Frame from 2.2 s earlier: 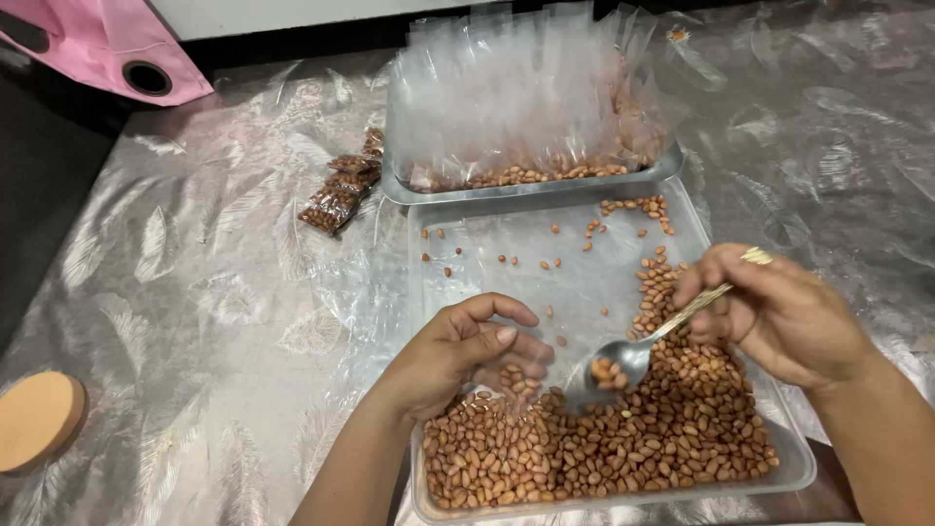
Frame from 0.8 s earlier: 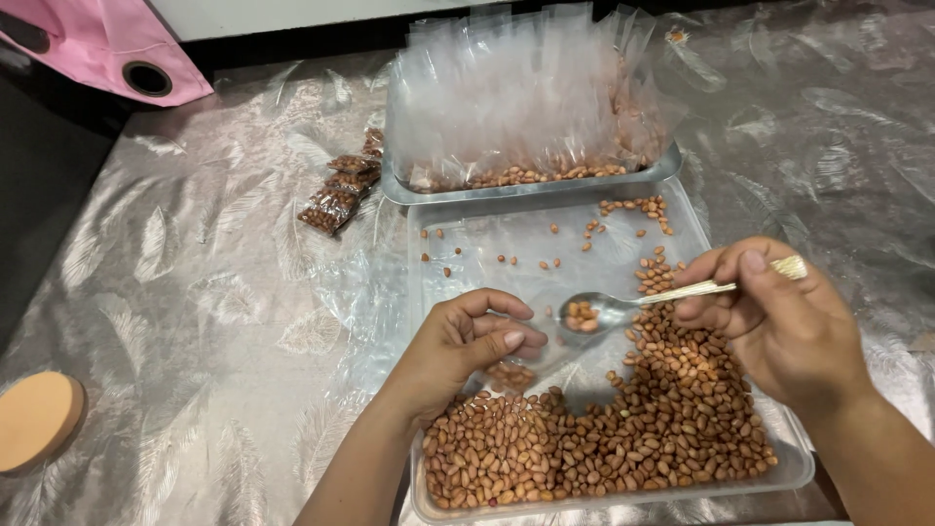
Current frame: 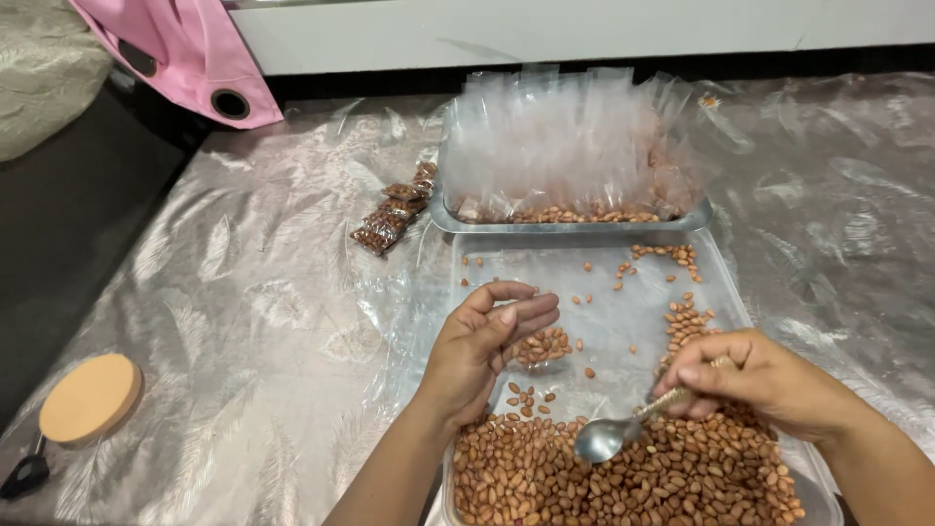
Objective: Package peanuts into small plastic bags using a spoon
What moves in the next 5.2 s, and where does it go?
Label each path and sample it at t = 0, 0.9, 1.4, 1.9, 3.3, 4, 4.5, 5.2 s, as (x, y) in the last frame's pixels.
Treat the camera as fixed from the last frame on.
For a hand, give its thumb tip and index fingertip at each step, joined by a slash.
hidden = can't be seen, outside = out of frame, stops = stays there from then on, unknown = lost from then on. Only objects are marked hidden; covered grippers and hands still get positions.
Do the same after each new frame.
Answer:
metal spoon with gold handle: (647, 409) (646, 395) (646, 395) (646, 395) (633, 423) (619, 354) (597, 413) (657, 353)
small clear plastic bag: (538, 336) (592, 355) (714, 128) (671, 143) hidden hidden hidden hidden
small clear plastic bag: hidden hidden hidden hidden hidden (394, 280) (490, 349) (528, 438)
left hand: (514, 312)/(527, 292) (571, 355)/(560, 309) (539, 315)/(542, 305) (546, 322)/(550, 326) (381, 303)/(379, 303) (372, 264)/(365, 252) (506, 336)/(482, 281) (557, 390)/(563, 340)
right hand: (685, 376)/(668, 387) (616, 365)/(609, 360) (723, 129)/(723, 127) (678, 147)/(680, 141) (665, 426)/(674, 424) (667, 372)/(657, 369) (672, 448)/(641, 446) (703, 329)/(680, 347)

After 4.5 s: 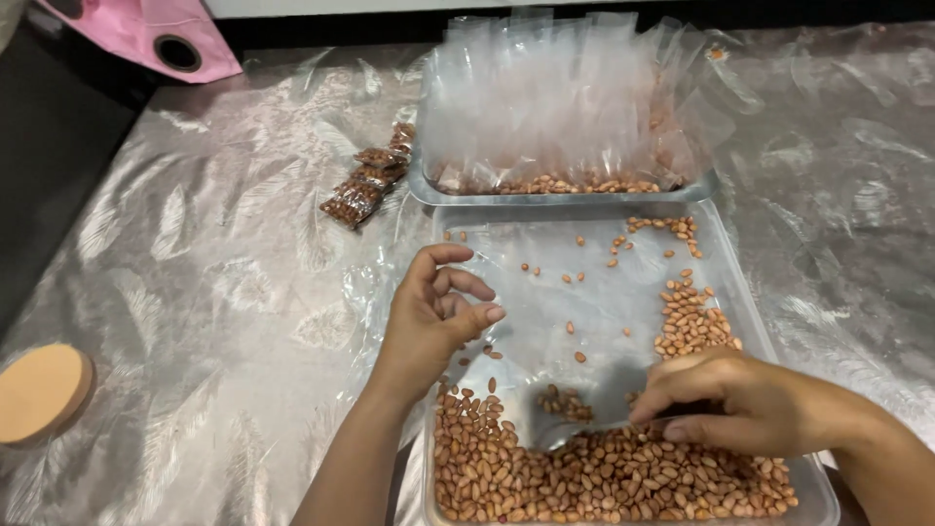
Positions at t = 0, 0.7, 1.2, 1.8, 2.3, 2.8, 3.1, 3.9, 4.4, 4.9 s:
metal spoon with gold handle: (614, 427) (665, 347) (677, 356) (680, 339) (653, 334) (681, 303) (643, 381) (673, 332) (652, 330) (616, 353)
small clear plastic bag: (476, 329) (517, 423) (535, 423) (537, 418) (537, 422) (538, 414) (537, 407) (534, 396) (540, 371) (525, 333)
left hand: (495, 315)/(468, 254) (549, 372)/(556, 318) (550, 398)/(558, 394) (553, 400)/(555, 370) (550, 411)/(574, 338) (524, 392)/(562, 323) (544, 386)/(568, 335) (547, 383)/(567, 331) (540, 359)/(556, 313) (510, 302)/(510, 291)
right hand: (669, 434)/(638, 432) (703, 307)/(677, 324) (724, 302)/(697, 323) (743, 290)/(713, 305) (719, 313)/(693, 315) (745, 275)/(705, 280) (670, 347)/(646, 367) (743, 289)/(711, 301) (723, 347)/(700, 338) (673, 362)/(640, 342)

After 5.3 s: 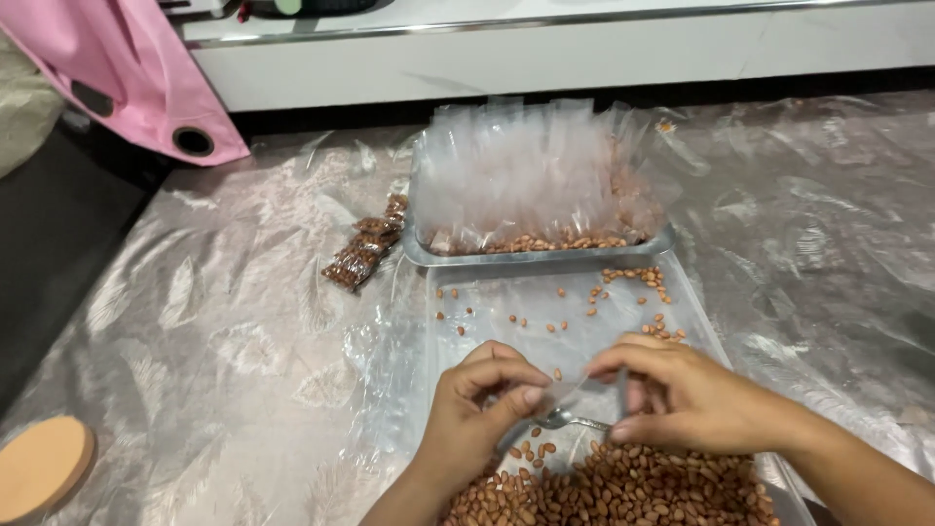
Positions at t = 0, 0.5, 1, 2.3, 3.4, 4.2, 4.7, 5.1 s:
metal spoon with gold handle: (602, 427) (594, 422) (594, 422) (594, 422) (722, 438) (644, 361) (629, 438) (630, 420)
small clear plastic bag: (555, 396) (674, 190) (635, 174) hidden hidden hidden hidden hidden
small clear plastic bag: hidden hidden hidden hidden (394, 343) (444, 361) (510, 396) (509, 397)
left hand: (542, 398)/(548, 385) (525, 372)/(519, 340) (542, 388)/(533, 356) (408, 377)/(393, 351) (367, 359)/(370, 354) (417, 326)/(407, 297) (493, 404)/(526, 372) (500, 395)/(524, 360)
right hand: (608, 434)/(587, 380) (709, 192)/(696, 179) (639, 171)/(644, 169) (638, 424)/(634, 411) (783, 448)/(773, 448) (683, 319)/(668, 328) (650, 393)/(641, 413) (657, 363)/(652, 389)

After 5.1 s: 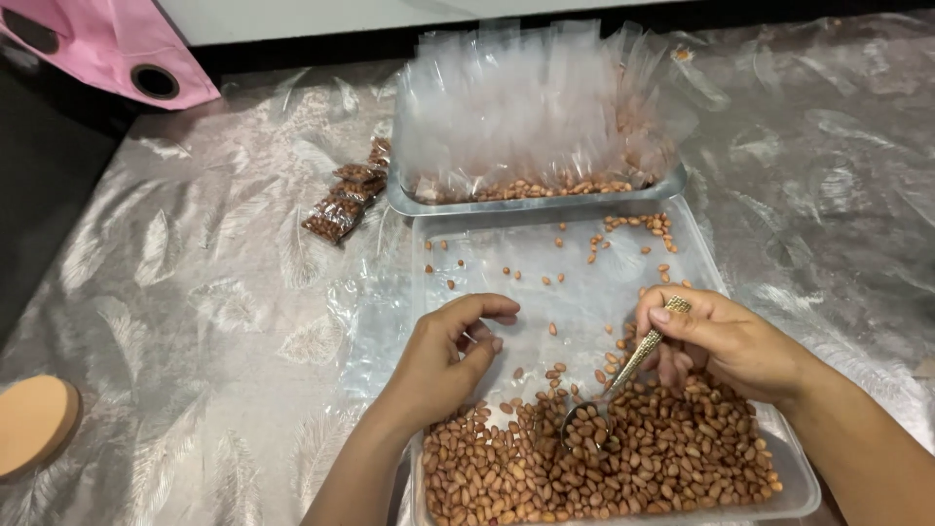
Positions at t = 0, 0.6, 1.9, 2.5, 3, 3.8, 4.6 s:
metal spoon with gold handle: (625, 373) (632, 343) (662, 304) (615, 324) (657, 282) (606, 401) (606, 403)
small clear plastic bag: (500, 351) (510, 344) (526, 351) (524, 372) (497, 327) (537, 375) (728, 123)
left hand: (490, 348)/(516, 312) (471, 349)/(512, 315) (510, 353)/(509, 330) (528, 391)/(540, 336) (481, 315)/(491, 288) (525, 359)/(519, 355) (520, 359)/(519, 337)
right hand: (657, 313)/(651, 341) (678, 281)/(658, 296) (740, 253)/(718, 265) (690, 326)/(672, 328) (740, 252)/(710, 260) (628, 390)/(621, 384) (768, 114)/(757, 102)

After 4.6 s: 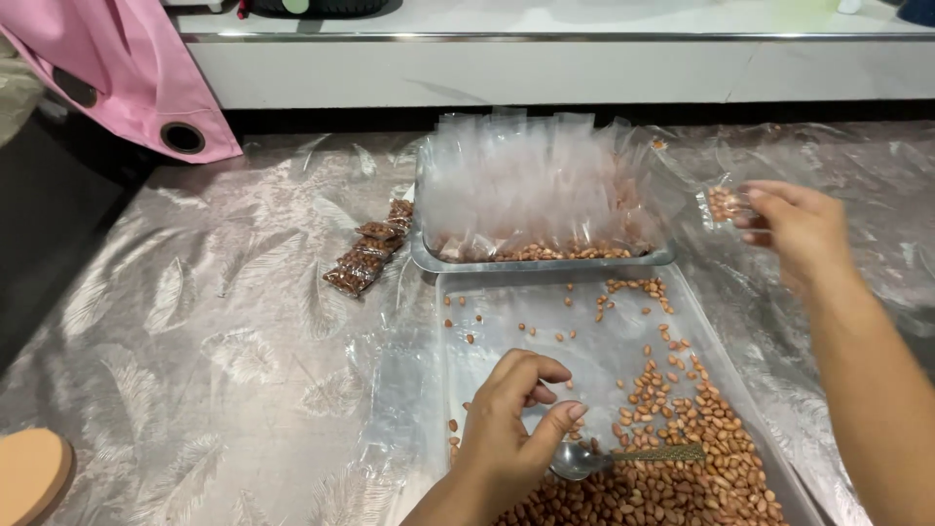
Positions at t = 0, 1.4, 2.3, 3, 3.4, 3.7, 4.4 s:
metal spoon with gold handle: (625, 456) (625, 456) (625, 456) (625, 456) (625, 456) (633, 450) (643, 393)
small clear plastic bag: (723, 203) (631, 212) hidden hidden hidden hidden hidden
left hand: (574, 405)/(569, 384) (558, 423)/(559, 419) (574, 424)/(574, 418) (569, 400)/(567, 396) (567, 402)/(569, 398) (416, 331)/(417, 311) (402, 325)/(398, 333)
right hand: (757, 198)/(746, 188) (621, 217)/(638, 203) (723, 334)/(709, 318) (696, 381)/(681, 366) (671, 425)/(664, 422) (670, 459)/(658, 450) (676, 401)/(676, 401)

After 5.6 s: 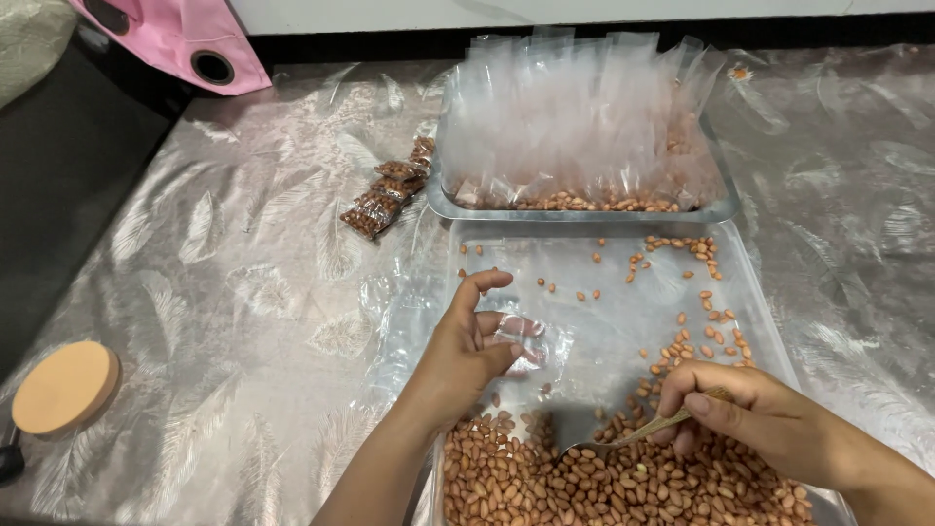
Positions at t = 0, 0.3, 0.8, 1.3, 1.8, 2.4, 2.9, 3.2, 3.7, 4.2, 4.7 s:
metal spoon with gold handle: (640, 432) (662, 404) (691, 340) (714, 360) (705, 363) (697, 368) (708, 342) (676, 396) (716, 349) (673, 361) (763, 313)
small clear plastic bag: (516, 333) (515, 354) (514, 339) (533, 361) (533, 356) (525, 345) (536, 360) (549, 381) (557, 384) (555, 396) (544, 368)
left hand: (514, 353)/(511, 277) (501, 354)/(534, 318) (519, 327)/(526, 322) (540, 346)/(544, 332) (531, 331)/(541, 341) (511, 318)/(525, 335) (529, 341)/(552, 317) (547, 380)/(562, 357) (545, 379)/(559, 359) (560, 420)/(584, 358) (541, 374)/(551, 323)
right hand: (689, 397)/(671, 429) (735, 379)/(704, 396) (781, 304)/(737, 316) (773, 312)/(737, 334) (760, 320)/(722, 342) (747, 327)/(711, 349) (767, 310)/(731, 320) (711, 356)/(690, 381) (799, 300)/(766, 316) (764, 365)/(735, 366) (835, 279)/(796, 300)

